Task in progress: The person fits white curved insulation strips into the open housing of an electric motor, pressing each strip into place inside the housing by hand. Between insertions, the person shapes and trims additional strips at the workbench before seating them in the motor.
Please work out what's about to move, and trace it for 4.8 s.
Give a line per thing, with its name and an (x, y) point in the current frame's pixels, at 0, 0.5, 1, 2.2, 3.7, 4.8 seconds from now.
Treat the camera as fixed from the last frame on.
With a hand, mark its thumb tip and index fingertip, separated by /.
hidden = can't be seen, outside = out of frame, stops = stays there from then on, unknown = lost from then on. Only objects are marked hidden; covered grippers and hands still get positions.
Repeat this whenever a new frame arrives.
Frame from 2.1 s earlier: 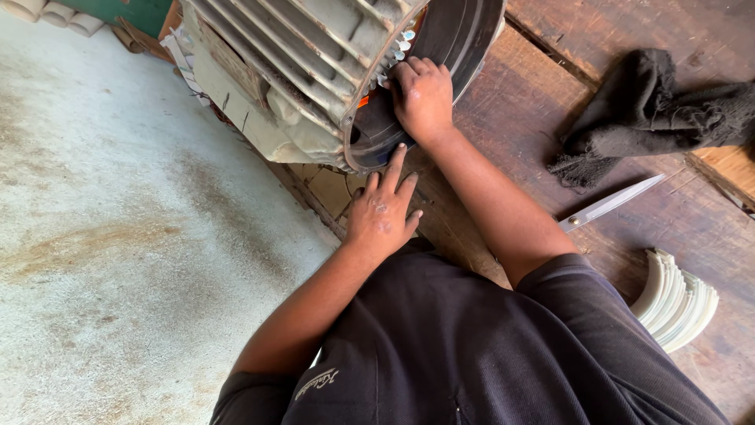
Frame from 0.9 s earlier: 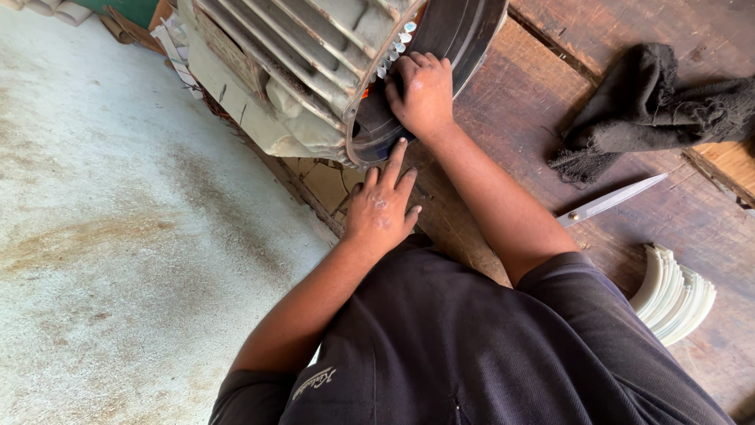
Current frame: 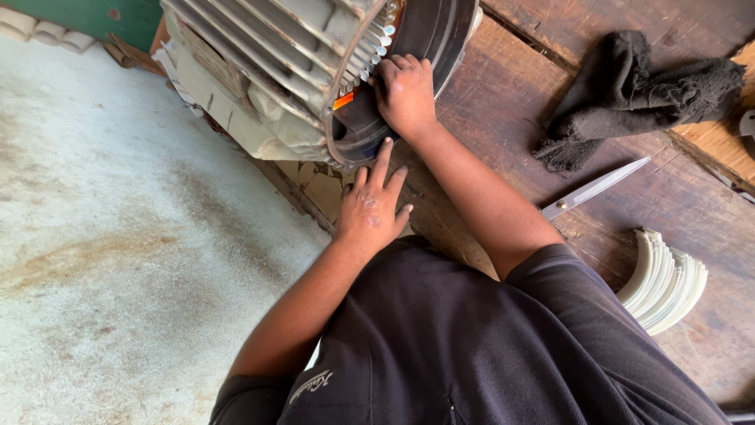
left hand: (407, 211)/(401, 169) (280, 186)/(287, 174) (198, 121)/(203, 116) (350, 54)/(356, 67) (387, 100)/(377, 106) (340, 62)/(335, 48)
right hand: (373, 80)/(381, 72) (295, 194)/(285, 192) (176, 144)/(155, 133) (248, 47)/(259, 39) (264, 55)/(279, 55) (290, 70)/(298, 75)

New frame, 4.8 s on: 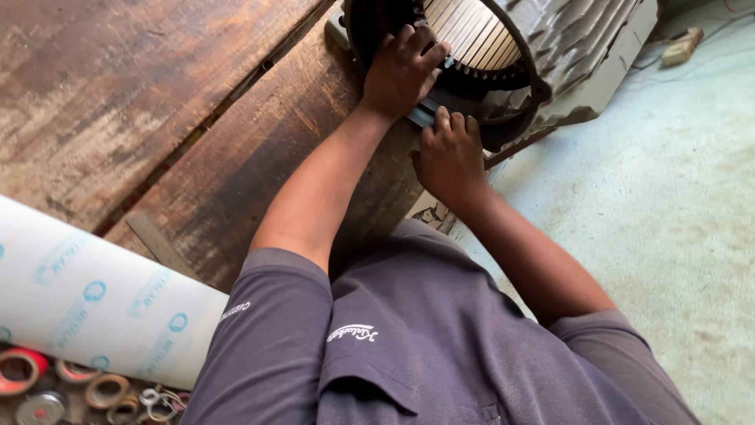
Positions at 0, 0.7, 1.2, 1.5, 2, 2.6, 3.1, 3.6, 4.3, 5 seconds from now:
left hand: (435, 71)/(446, 50) (452, 66)/(454, 56) (451, 63)/(453, 60) (446, 69)/(444, 54) (453, 89)/(458, 66) (455, 85)/(467, 60) (459, 79)/(471, 56) (443, 75)/(454, 75) (460, 182)/(470, 173) (546, 73)/(542, 57)
right hand: (417, 158)/(434, 134) (444, 110)/(465, 68) (442, 107)/(463, 68) (448, 108)/(467, 65) (475, 99)/(484, 64) (456, 107)/(477, 58) (465, 86)/(481, 37) (438, 104)/(444, 74) (523, 201)/(538, 191) (605, 124)/(587, 61)

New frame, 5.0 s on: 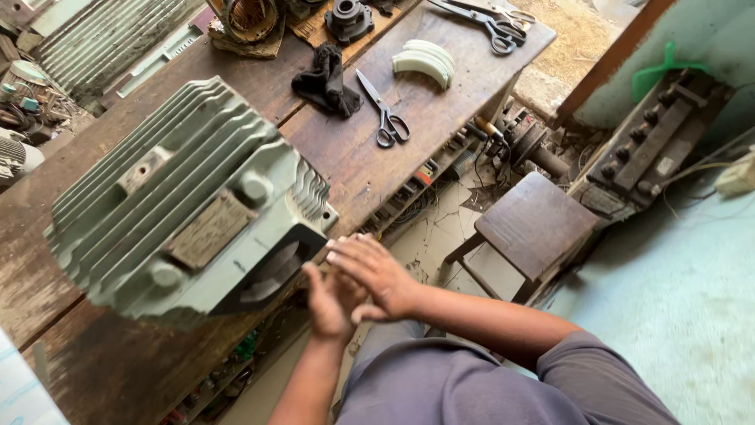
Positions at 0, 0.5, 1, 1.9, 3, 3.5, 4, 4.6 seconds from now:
grey-green finned motor housing: (189, 207) (189, 207) (189, 207) (189, 207) (189, 207) (189, 207) (184, 196) (130, 213)
white insulation strip: hidden hidden (418, 65) (392, 153) (342, 203) (231, 39) (197, 72) (173, 82)
left hand: (302, 266)/(353, 242) (395, 206)/(399, 206) (366, 196)/(373, 199) (382, 162)/(382, 158) (308, 275)/(308, 270) (243, 298)/(213, 321) (213, 354)/(188, 380) (152, 360)/(117, 355)
right hand: (355, 319)/(336, 255) (445, 130)/(451, 112) (424, 76)/(420, 70) (403, 156)/(384, 127) (352, 211)/(322, 196) (222, 48)/(218, 35) (187, 86)/(171, 63) (158, 96)/(145, 75)

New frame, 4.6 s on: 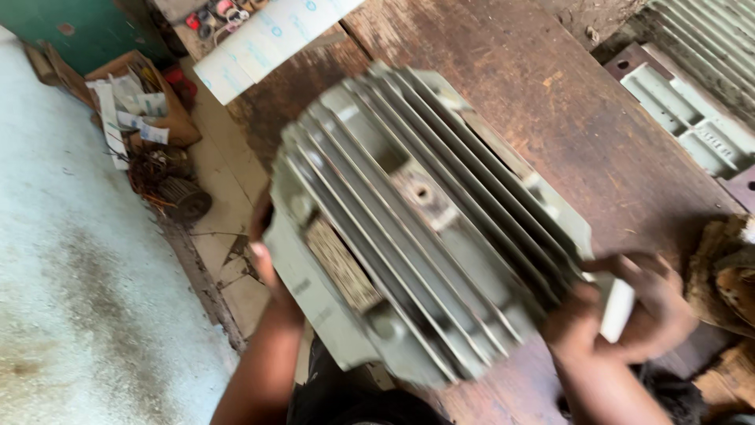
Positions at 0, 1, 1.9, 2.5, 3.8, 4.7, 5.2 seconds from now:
grey-green finned motor housing: (419, 224) (360, 172) (344, 184) stops
white insulation strip: (616, 307) (488, 164) (270, 336) (304, 337) (416, 366) (435, 354) (449, 361)
left hand: (249, 242)/(281, 176) (226, 158)/(238, 153) (264, 319)/(264, 314) (295, 313)/(293, 309) (384, 341)/(386, 334) (420, 325)/(420, 321) (435, 325)/(437, 325)
right hand: (594, 275)/(634, 266) (472, 165)/(495, 140) (257, 354)/(265, 315) (272, 348)/(284, 321) (388, 382)/(410, 363) (412, 367)/(438, 346) (424, 375)/(450, 354)

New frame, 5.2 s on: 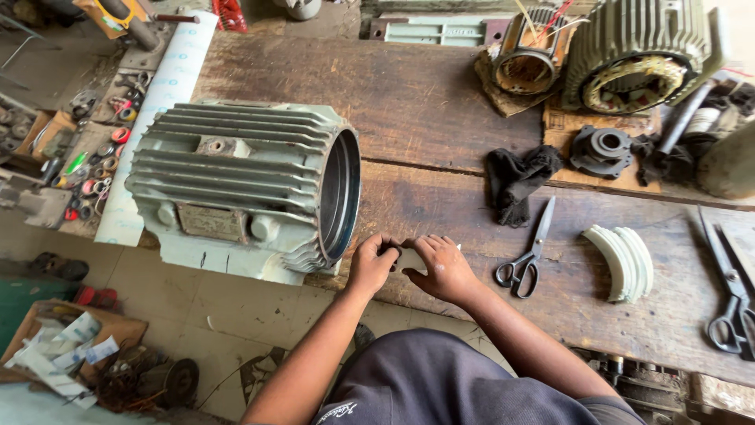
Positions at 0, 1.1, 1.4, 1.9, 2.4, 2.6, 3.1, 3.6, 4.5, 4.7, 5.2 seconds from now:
white insulation strip: (418, 256) (430, 271) (425, 276) (422, 296) (428, 273) (439, 262) (439, 251) (421, 235) (420, 239) (415, 240) (415, 234)
left hand: (396, 249)/(397, 248) (404, 266)/(406, 259) (403, 271)/(404, 261) (404, 283)/(407, 277) (411, 260)/(412, 254) (422, 250)/(421, 243) (412, 250)/(411, 240) (396, 238)/(396, 225) (391, 236)/(393, 234) (388, 241)/(391, 237) (385, 262)/(378, 258)
right hand: (407, 274)/(406, 244) (414, 286)/(414, 259) (410, 291)/(410, 264) (398, 307)/(406, 284) (412, 284)/(415, 259) (425, 275)/(429, 248) (425, 269)/(424, 241) (413, 254)/(410, 226) (407, 254)/(404, 232) (409, 257)/(409, 224) (443, 225)/(442, 225)

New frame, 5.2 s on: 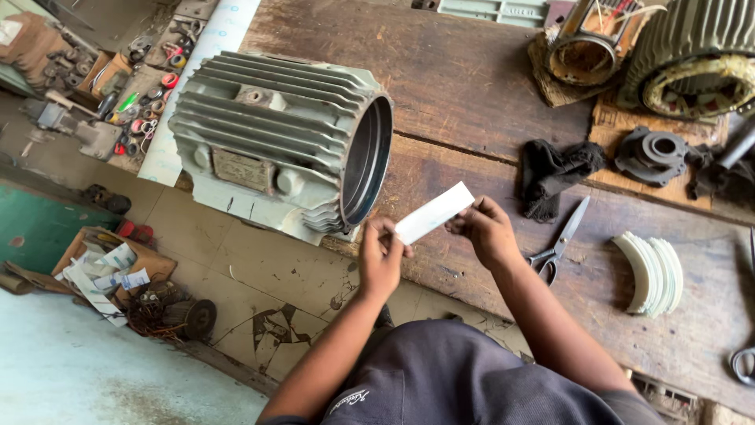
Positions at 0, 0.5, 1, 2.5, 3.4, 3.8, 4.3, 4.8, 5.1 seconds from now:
white insulation strip: (434, 213) (446, 218) (441, 244) (453, 233) (409, 256) (402, 277) (387, 276) (387, 273) (398, 271)
left hand: (400, 235)/(393, 230) (423, 252)/(411, 235) (425, 243)/(424, 236) (425, 235)/(425, 233) (388, 252)/(390, 250) (388, 268)/(388, 264) (378, 261)/(377, 258) (375, 262)/(375, 256) (384, 259)/(383, 253)
right hand: (464, 208)/(464, 208) (453, 209)/(452, 200) (451, 251)/(450, 241) (445, 251)/(444, 223) (390, 274)/(391, 246) (386, 293)/(392, 265) (370, 290)/(376, 262) (368, 288)/(373, 260) (378, 286)/(381, 259)

